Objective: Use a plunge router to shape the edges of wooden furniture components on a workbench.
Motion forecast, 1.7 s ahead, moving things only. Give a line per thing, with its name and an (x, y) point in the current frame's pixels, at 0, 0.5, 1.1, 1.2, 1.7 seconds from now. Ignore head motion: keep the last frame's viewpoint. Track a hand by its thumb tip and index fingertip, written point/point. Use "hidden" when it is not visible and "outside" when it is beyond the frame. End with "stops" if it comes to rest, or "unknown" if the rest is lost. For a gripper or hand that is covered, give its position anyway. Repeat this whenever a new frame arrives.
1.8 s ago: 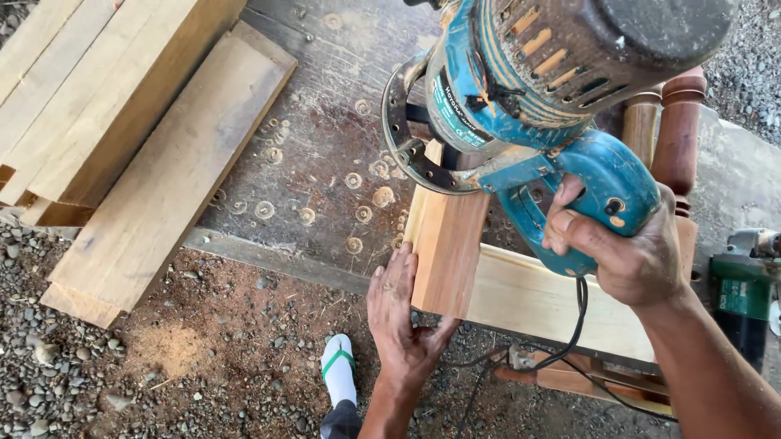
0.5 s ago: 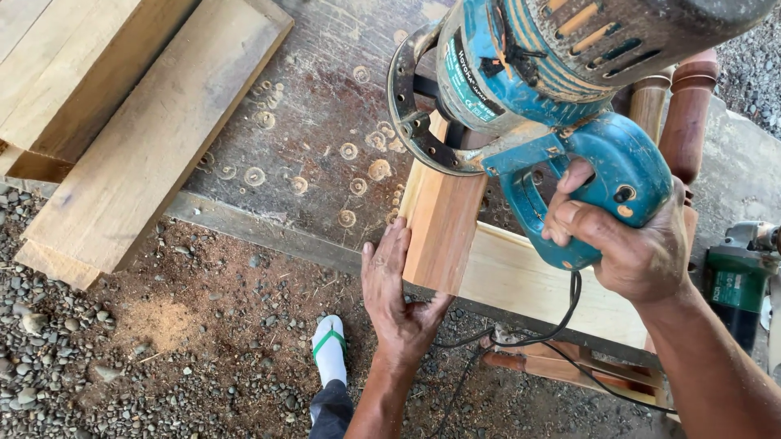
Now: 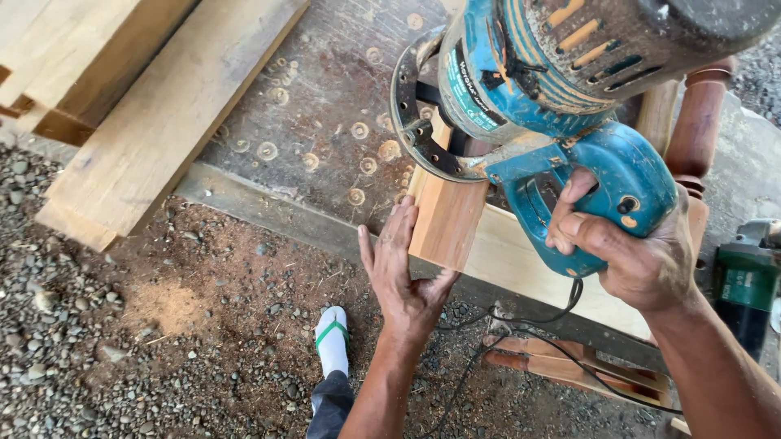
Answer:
blue plunge router: (552, 83) (526, 105) (516, 150) (509, 153) (500, 177)
left hand: (460, 257)/(412, 207) (459, 250)/(403, 196) (458, 247)/(402, 195) (457, 246)/(402, 195) (456, 239)/(404, 187)
right hand: (572, 219)/(574, 192) (556, 242)/(555, 223) (545, 282)/(548, 256) (541, 287)/(544, 260) (531, 323)/(531, 291)

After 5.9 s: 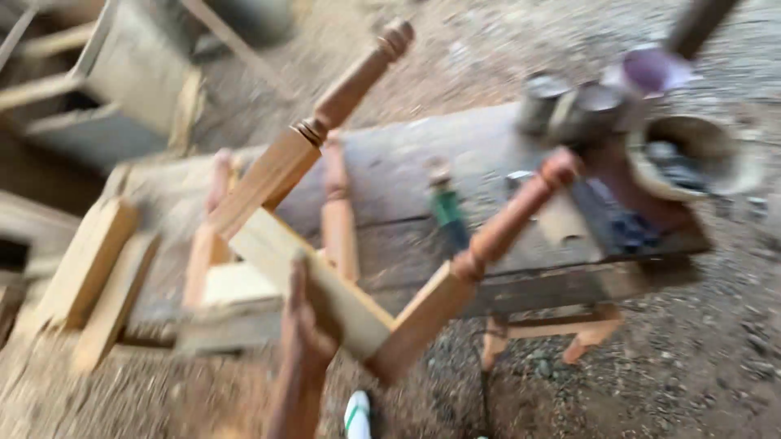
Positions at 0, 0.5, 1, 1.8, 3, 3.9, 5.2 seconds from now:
blue plunge router: hidden hidden (463, 340) (364, 282) (358, 265) (361, 236) (356, 201)
wooden frame with two turned legs and a pale rail: (320, 283) (262, 283) (261, 275) (269, 267) (267, 273) (257, 281) (257, 283)
left hand: (291, 269)/(312, 261) (239, 276)/(265, 287) (290, 326)/(266, 301) (300, 282)/(287, 248) (294, 286)/(290, 252) (291, 301)/(289, 256) (293, 303)/(287, 257)

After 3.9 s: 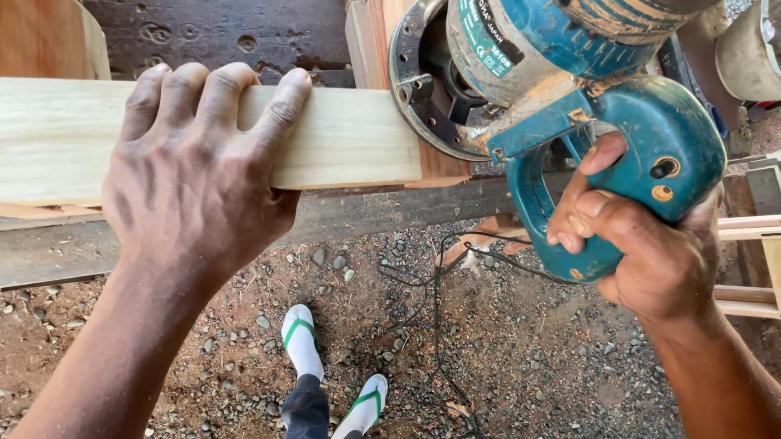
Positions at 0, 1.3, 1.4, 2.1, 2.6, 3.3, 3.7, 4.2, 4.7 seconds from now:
blue plunge router: (567, 67) outside outside outside outside outside outside outside outside
wooden frame with two turned legs and a pale rail: (195, 134) (209, 141) (208, 141) (218, 144) (216, 138) (219, 136) (245, 152) (234, 147) (236, 141)
left hand: (274, 192)/(294, 74) (290, 200)/(299, 76) (290, 199)/(299, 75) (293, 202)/(306, 81) (289, 202)/(297, 69) (315, 225)/(298, 72) (299, 221)/(314, 92) (289, 211)/(303, 90) (294, 215)/(306, 82)
right hand: (600, 197)/(590, 165) (587, 85)/(581, 51) (587, 77)/(580, 38) (580, 56)/(577, 22) (569, 11)/outside (549, 24)/outside outside (566, 15)/outside (565, 17)/outside

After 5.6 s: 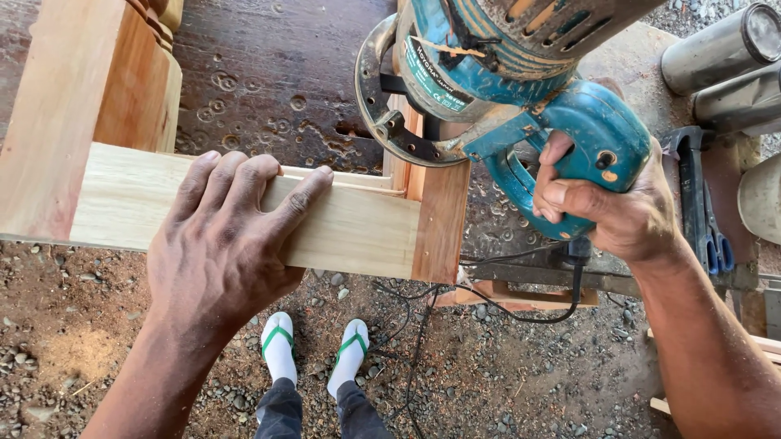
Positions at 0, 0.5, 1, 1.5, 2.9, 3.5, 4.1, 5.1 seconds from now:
blue plunge router: (506, 67) (503, 86) (503, 115) (502, 142) (506, 169) (486, 156) (449, 138) (329, 71)
wooden frame with two turned legs and a pale rail: (250, 217) (245, 212) (240, 205) (238, 199) hidden (275, 186) (274, 180) (276, 172)
left hand: (289, 267)/(323, 170) (281, 259)/(316, 170) (280, 256)/(314, 167) (283, 240)/(314, 161) unknown
right hand: (553, 193)/(555, 159) (556, 219)/(554, 190) (553, 246)/(551, 210) (552, 273)/(545, 237) (553, 303)/(545, 261) (539, 305)/(530, 256) (503, 305)/(495, 249) (400, 263)/(387, 198)

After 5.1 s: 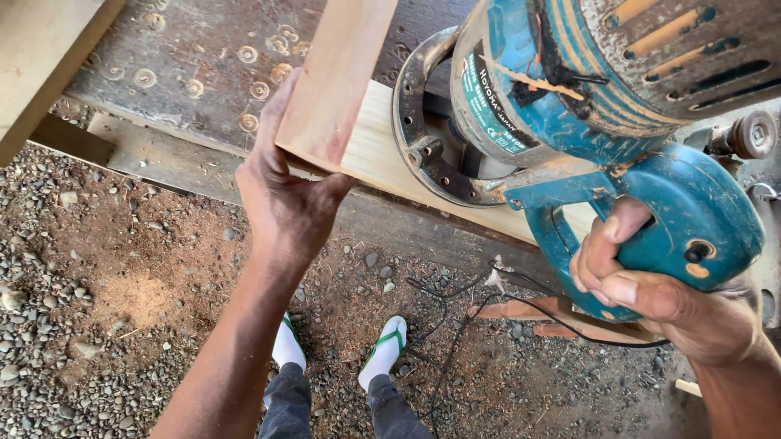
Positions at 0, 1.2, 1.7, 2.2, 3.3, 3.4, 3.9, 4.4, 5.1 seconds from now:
blue plunge router: (592, 110) (502, 47) (482, 24) (463, 31) outside outside outside outside outside
wooden frame with two turned legs and a pale rail: (464, 177) (468, 166) (469, 152) (463, 153) (478, 125) (479, 126) (474, 129) (507, 165) (533, 200)
left hand: (344, 172)/(297, 79) (364, 163)/(296, 61) (372, 175)/(303, 65) (376, 161)/(308, 72) (392, 155)/(309, 68) (392, 155)/(311, 68) (395, 158)/(307, 72) (396, 174)/(323, 85) (400, 189)/(332, 111)
right hand: (621, 286)/(621, 228) (546, 238)/(539, 182) (524, 229)/(516, 169) (464, 242)/(470, 182) (511, 166)/(517, 111) (513, 159)/(519, 105) (524, 118)/(530, 63) (523, 88)/(534, 45) (515, 74)/outside

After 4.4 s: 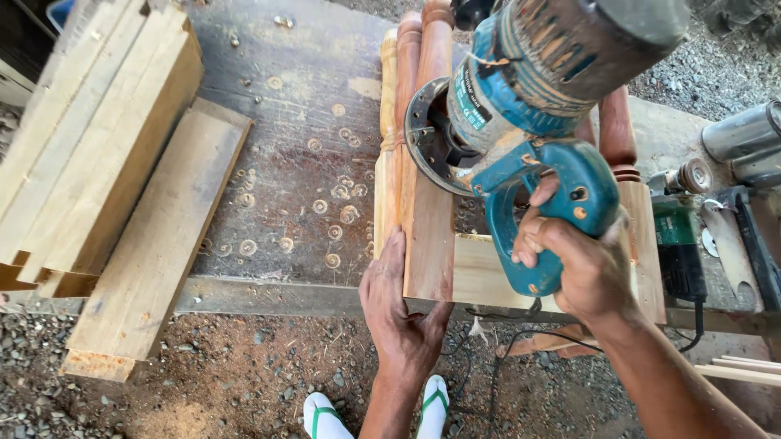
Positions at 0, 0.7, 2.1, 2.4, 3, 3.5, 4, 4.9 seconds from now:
blue plunge router: (531, 104) (519, 98) (492, 70) (494, 77) (486, 79) (487, 78) (481, 99) (468, 147)
wooden frame with two turned legs and a pale rail: (537, 271) (558, 290) (563, 291) (563, 292) (556, 290) (552, 284) (545, 280) (526, 283)
left hand: (446, 283)/(395, 235) (451, 294)/(401, 251) (455, 282)/(401, 247) (454, 284)/(403, 250) (449, 283)/(400, 251) (447, 280)/(395, 250) (444, 276)/(387, 245) (429, 279)/(373, 255)
right hand: (538, 224)/(539, 198) (540, 224)/(532, 182) (532, 204)/(529, 179) (530, 209)/(527, 188) (527, 212)/(522, 189) (530, 211)/(525, 190) (535, 229)/(525, 199) (548, 292)/(527, 257)

